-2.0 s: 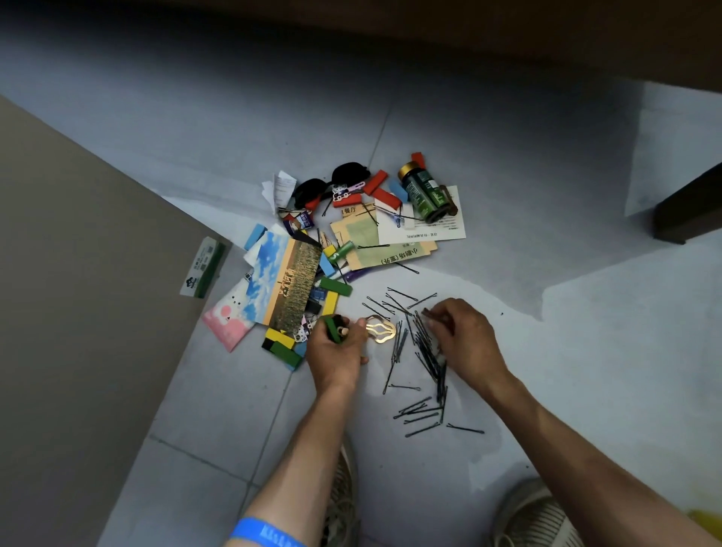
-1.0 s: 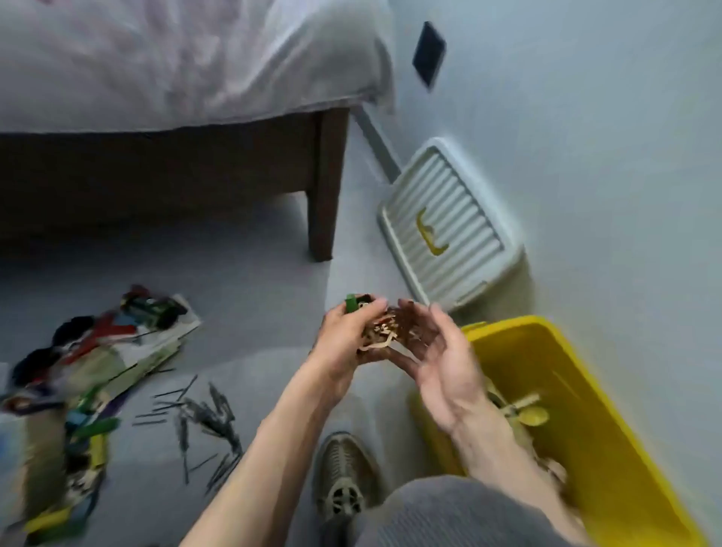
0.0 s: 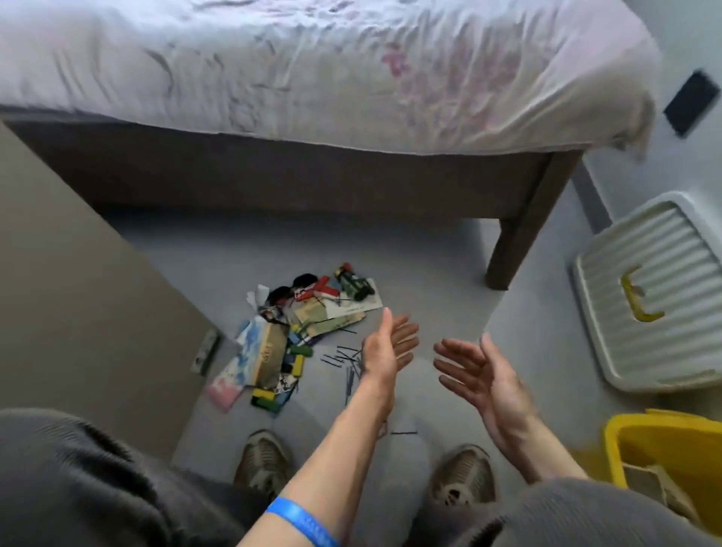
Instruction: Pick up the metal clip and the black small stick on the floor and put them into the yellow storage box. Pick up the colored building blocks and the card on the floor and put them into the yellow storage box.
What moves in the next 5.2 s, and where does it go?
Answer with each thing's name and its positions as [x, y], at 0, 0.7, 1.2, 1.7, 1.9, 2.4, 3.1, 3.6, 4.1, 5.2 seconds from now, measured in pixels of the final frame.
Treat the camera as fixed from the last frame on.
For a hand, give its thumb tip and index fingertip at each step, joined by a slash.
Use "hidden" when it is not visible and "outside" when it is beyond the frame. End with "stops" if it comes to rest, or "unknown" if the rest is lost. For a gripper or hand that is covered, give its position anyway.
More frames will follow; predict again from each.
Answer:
landscape postcard: [263, 353] [263, 343] [303, 345] [353, 366] [357, 358] stops
handful of mostly yellow building blocks: [266, 399] [266, 399] [266, 399] [266, 399] [257, 395] [263, 392] [261, 402] [249, 393] [252, 395] [264, 390]
handful of blue, green and yellow building blocks: hidden hidden hidden hidden hidden hidden [244, 369] [244, 369] [246, 380] [286, 341]
left hand: [382, 313]/[406, 319] [268, 352]/[236, 342] [291, 349]/[293, 343] [299, 362]/[284, 358] [301, 363]/[293, 361] [268, 398]/[261, 384] [253, 402]/[256, 405] [255, 389]/[246, 396] [255, 393]/[245, 395] [270, 385]/[260, 389]
right hand: [472, 333]/[435, 344] [319, 333]/[314, 333] [308, 346]/[308, 336] [345, 338]/[346, 333] [323, 354]/[319, 349] [312, 376]/[307, 373] [289, 388]/[276, 385] [295, 370]/[298, 372] [275, 398]/[264, 392] [317, 359]/[308, 342]

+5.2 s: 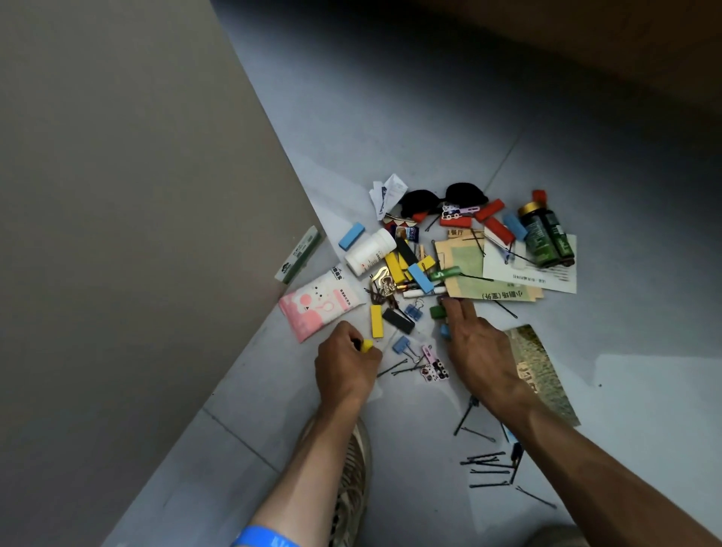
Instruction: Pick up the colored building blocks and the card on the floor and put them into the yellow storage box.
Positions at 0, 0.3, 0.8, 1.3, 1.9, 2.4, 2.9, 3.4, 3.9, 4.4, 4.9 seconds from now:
small white bottle: [370, 250] [370, 250] [370, 250] [370, 250] [370, 250] [373, 235] [413, 279] stops
handful of mostly yellow building blocks: [365, 344] [376, 313] [369, 322] [375, 287] [390, 274] [354, 240] [356, 234] [375, 250] [676, 300] outside outside
handful of blue, green and yellow building blocks: [441, 321] [446, 321] [419, 282] [472, 274] [430, 255] [432, 255] [418, 235] [425, 235] hidden hidden hidden
left hand: [375, 343]/[362, 343] [385, 312]/[374, 300] [374, 317]/[376, 309] [388, 261]/[384, 269] [405, 272]/[398, 274] [363, 249]/[362, 239] [356, 231]/[345, 222] [387, 251]/[380, 265] outside unknown
right hand: [451, 333]/[447, 302] [449, 327]/[449, 309] [429, 293]/[427, 270] [450, 278]/[451, 281] [421, 283]/[414, 266] [423, 283]/[428, 271] [403, 250]/[409, 232] [407, 252]/[414, 256] outside unknown

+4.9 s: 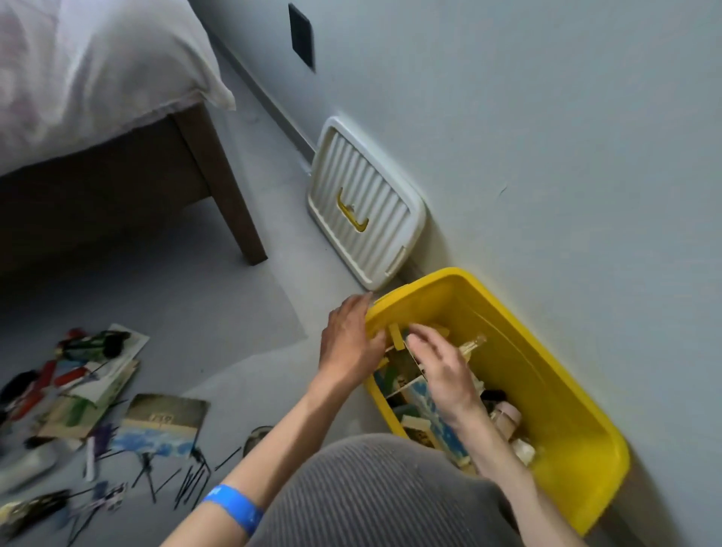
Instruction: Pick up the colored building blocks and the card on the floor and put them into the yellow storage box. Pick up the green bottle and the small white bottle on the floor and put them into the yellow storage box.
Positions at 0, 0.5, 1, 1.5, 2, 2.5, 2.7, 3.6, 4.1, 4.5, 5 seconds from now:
landscape postcard: [160, 424] [160, 424] [160, 424] [160, 424] [160, 424] [160, 424] [160, 424] [147, 434] [152, 438] [96, 441] [220, 260]
yellow storage box: [496, 400] [436, 386] [365, 310] [323, 305] stops
small white bottle: [28, 466] [28, 466] [28, 466] [28, 466] [28, 466] [28, 466] [28, 466] [28, 466] [10, 499] [46, 474] [197, 271]
left hand: [382, 329]/[372, 299] [283, 353]/[291, 341] [210, 314]/[190, 287] [98, 425]/[54, 390] [55, 441]/[41, 421] [59, 407]/[47, 388] [80, 382]/[67, 361] [19, 497]/outside [18, 494]/outside [58, 442]/[54, 449] [179, 256]/[186, 252]
right hand: [404, 338]/[402, 326] [318, 424]/[311, 391] [233, 341]/[226, 315] [116, 424]/[92, 370] [97, 408]/[75, 380] [90, 364]/[96, 338] [94, 345]/[106, 321] [112, 444]/[115, 407] [121, 418]/[112, 418] [77, 411]/[73, 400] [210, 249]/[230, 209]

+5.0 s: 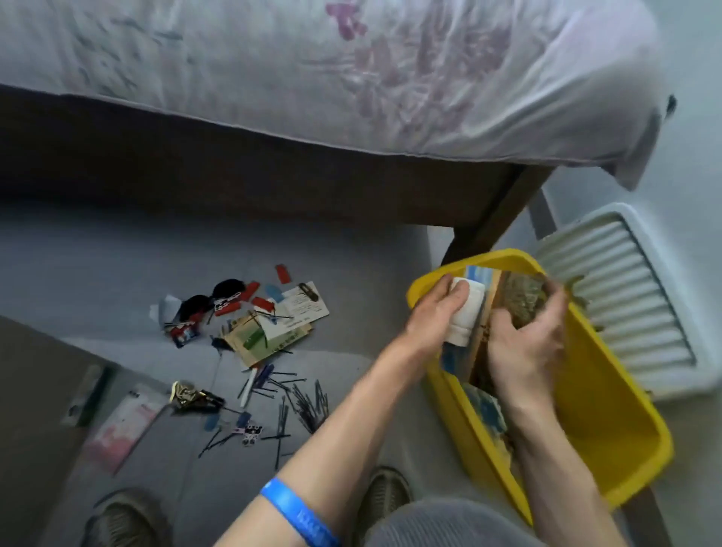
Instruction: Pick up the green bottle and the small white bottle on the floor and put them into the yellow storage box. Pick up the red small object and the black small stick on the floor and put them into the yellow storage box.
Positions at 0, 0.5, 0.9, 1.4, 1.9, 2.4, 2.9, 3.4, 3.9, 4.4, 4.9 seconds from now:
landscape postcard: [496, 316] [507, 348] stops
small white bottle: [464, 311] [452, 357] hidden hidden hidden hidden hidden hidden hidden hidden hidden
black sunglasses: [212, 298] [212, 298] [212, 298] [227, 293] [247, 407] [251, 401] stops
handful of red building blocks: hidden hidden hidden hidden [188, 335] [197, 333] [213, 311] [229, 303] [235, 303] [234, 304] [250, 285]
handful of blue, red and white building blocks: [273, 293] [273, 293] [273, 293] [273, 293] [273, 293] [270, 290] [291, 299] [266, 295] [283, 272] [295, 294] [294, 305]
left hand: [464, 292]/[454, 282] [297, 321]/[296, 307] [202, 328]/[202, 312] [220, 303]/[220, 288] [245, 385]/[246, 377] [196, 337]/[196, 333] [229, 306]/[229, 300] [224, 303]/[232, 308] [241, 305]/[234, 304] [244, 297]/[241, 295] [260, 287]/[249, 291]
right hand: [506, 307]/[548, 279] [336, 334]/[337, 307] [262, 333]/[256, 324] [273, 326]/[265, 319] [296, 330]/[290, 327] [265, 292]/[266, 283] [280, 287]/[271, 280] [256, 294]/[261, 297] [273, 271]/[288, 270] [277, 290]/[273, 280] [280, 309]/[292, 307]

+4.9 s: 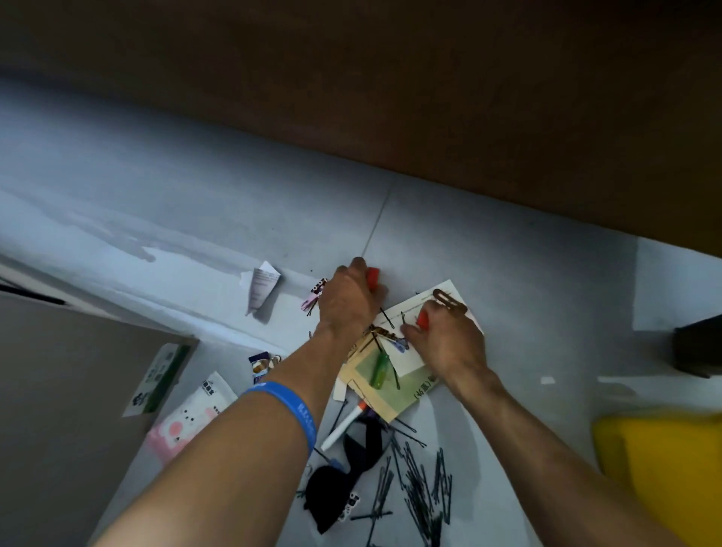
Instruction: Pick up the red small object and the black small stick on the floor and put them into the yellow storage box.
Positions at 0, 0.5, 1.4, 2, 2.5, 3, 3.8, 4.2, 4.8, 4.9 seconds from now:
handful of red building blocks: [371, 279] [393, 347] hidden hidden hidden hidden hidden hidden hidden hidden
handful of blue, red and white building blocks: [424, 319] [453, 356] hidden hidden hidden hidden hidden hidden hidden hidden
bunch of black bobby pins: [425, 491] [425, 491] [425, 491] [425, 491] [402, 481] [416, 526] outside outside outside outside
left hand: [382, 280]/[365, 281] [397, 315]/[414, 308] [665, 528]/[707, 521] [365, 533]/[365, 509] [373, 532]/[372, 488] [380, 468]/[413, 478] [339, 511]/[353, 510] [337, 519]/[348, 526] [370, 519]/[387, 513] [371, 523]/[390, 513]
right hand: [405, 324]/[422, 325] [453, 326]/[437, 309] outside [417, 520]/[451, 496] [409, 504]/[420, 490] [404, 515]/[406, 510] [411, 546]/[412, 536] outside/[408, 529] [415, 535]/[429, 508] [403, 522]/[426, 498]

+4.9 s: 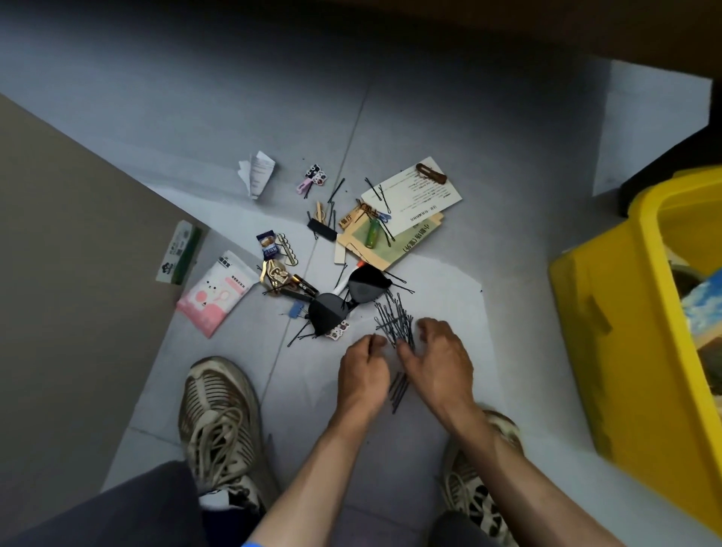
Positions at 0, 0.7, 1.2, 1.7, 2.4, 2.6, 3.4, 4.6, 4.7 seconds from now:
bunch of black bobby pins: [354, 369] [365, 359] [364, 356] [352, 370] [352, 336] [342, 349] [351, 370] [366, 354] [362, 355]
left hand: [373, 345]/[388, 339] [360, 315]/[384, 325] [364, 316]/[376, 329] [350, 327]/[361, 344] [349, 299]/[369, 303] [343, 312]/[356, 318] [345, 337]/[362, 340] [346, 313]/[379, 326] [339, 315]/[371, 328]
right hand: [399, 341]/[416, 328] [399, 333]/[400, 337] [418, 365]/[421, 361] [391, 317]/[401, 295] [426, 361]/[436, 350] [422, 402]/[428, 395] [423, 353]/[444, 347] [377, 342]/[366, 341] [398, 343]/[390, 338]

